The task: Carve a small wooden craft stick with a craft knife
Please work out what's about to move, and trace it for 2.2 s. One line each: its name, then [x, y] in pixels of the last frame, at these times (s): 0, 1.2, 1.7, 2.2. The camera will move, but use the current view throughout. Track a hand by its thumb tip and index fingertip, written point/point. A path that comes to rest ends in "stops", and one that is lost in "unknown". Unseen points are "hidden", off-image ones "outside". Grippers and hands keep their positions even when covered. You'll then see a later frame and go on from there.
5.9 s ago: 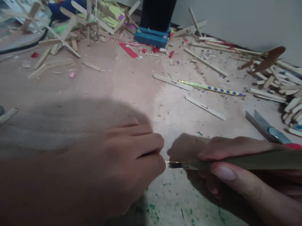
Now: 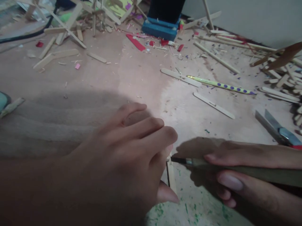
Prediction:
left hand: [193, 179]/[160, 157] [197, 199]/[166, 155] [179, 165]/[159, 162] [186, 183]/[162, 158]

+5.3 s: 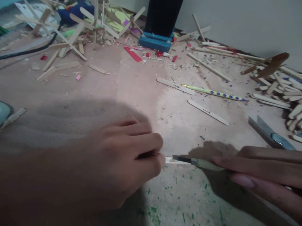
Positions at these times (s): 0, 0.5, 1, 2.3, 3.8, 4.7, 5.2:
craft knife with olive-green handle: hidden hidden [230, 168] hidden [230, 171] [232, 172] [233, 173]
left hand: [156, 157]/[159, 165] [164, 155]/[159, 163] [164, 156]/[151, 167] [152, 153]/[141, 172] [146, 151]/[140, 175] [151, 148]/[154, 170] [154, 181]/[153, 186]

